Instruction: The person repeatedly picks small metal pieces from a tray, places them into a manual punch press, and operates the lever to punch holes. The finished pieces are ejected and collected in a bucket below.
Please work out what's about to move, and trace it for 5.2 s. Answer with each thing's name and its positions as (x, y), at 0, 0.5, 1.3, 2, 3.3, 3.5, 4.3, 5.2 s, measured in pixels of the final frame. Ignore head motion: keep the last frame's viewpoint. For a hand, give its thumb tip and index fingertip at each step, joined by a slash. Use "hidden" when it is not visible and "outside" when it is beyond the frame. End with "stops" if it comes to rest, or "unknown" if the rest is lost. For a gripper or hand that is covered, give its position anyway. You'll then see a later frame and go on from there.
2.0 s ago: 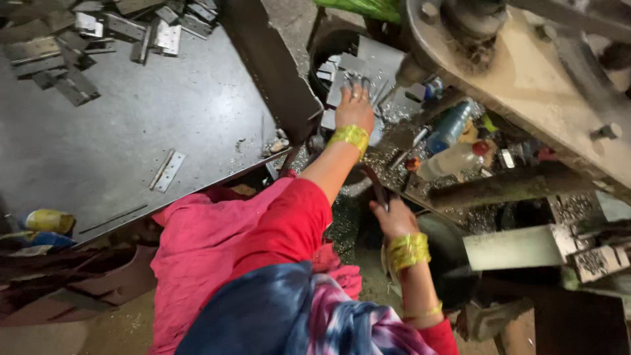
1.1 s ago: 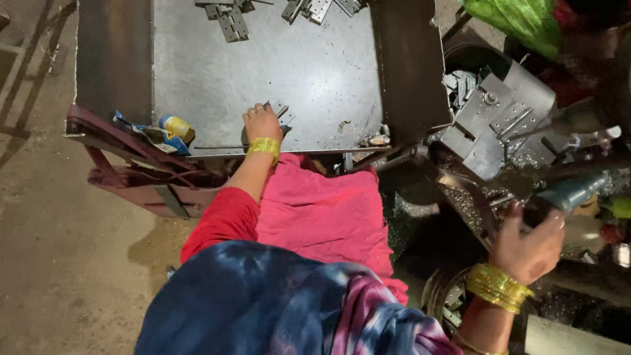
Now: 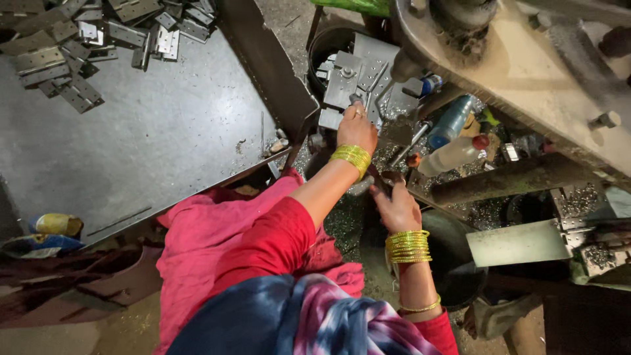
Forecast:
dark metal press lever: (380, 180) (379, 191) (367, 198) (370, 202) (378, 173) (378, 173) (376, 174) (367, 198)
steel hinge: (367, 108) (367, 111) (366, 105) (369, 88) (369, 118) (382, 98) (366, 119) (367, 100)
left hand: (373, 133)/(362, 128) (366, 135)/(359, 130) (367, 132)/(360, 127) (367, 115)/(362, 107) (362, 121)/(363, 107) (383, 110)/(375, 101) (363, 140)/(353, 134) (368, 122)/(360, 108)
right hand: (375, 191)/(389, 182) (373, 206)/(385, 207) (363, 211)/(373, 207) (366, 215)/(377, 208) (392, 164)/(429, 155) (392, 164)/(429, 154) (383, 170)/(413, 154) (364, 212)/(375, 208)

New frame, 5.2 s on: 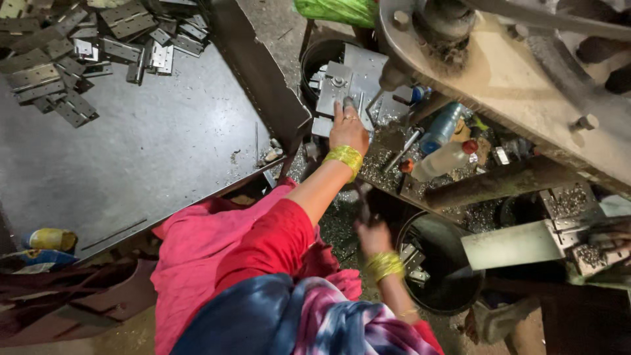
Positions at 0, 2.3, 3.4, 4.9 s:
steel hinge: (359, 108) (370, 82) stops
steel hinge: hidden (152, 120) (355, 125) (359, 115)
steel hinge: hidden (82, 159) (116, 174) (116, 174)
steel hinge: hidden (99, 122) (160, 173) (160, 173)
left hand: (361, 131)/(352, 117) (141, 124)/(141, 115) (363, 155)/(355, 151) (364, 133)/(353, 111)
right hand: (360, 219)/(371, 215) (402, 163)/(410, 154) (359, 211)/(378, 195) (362, 216)/(374, 215)

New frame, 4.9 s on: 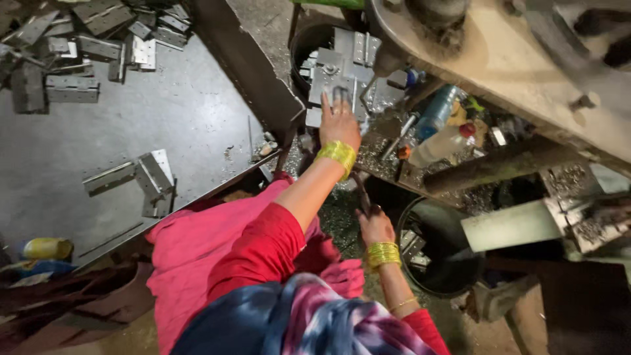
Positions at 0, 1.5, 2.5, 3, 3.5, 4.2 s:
dark metal press lever: (363, 195) (367, 169) (333, 164) (329, 148) (365, 166) (419, 202)
steel hinge: (353, 102) (357, 92) (324, 118) (311, 107) (349, 113) (392, 142)
left hand: (358, 121)/(346, 98) (350, 118)/(348, 98) (326, 138)/(315, 127) (304, 131)/(296, 117) (346, 131)/(338, 114) (245, 175)/(229, 168)
right hand: (360, 203)/(372, 201) (378, 181)/(396, 182) (343, 163)/(358, 167) (333, 153)/(346, 158) (372, 172)/(388, 168) (441, 208)/(453, 208)

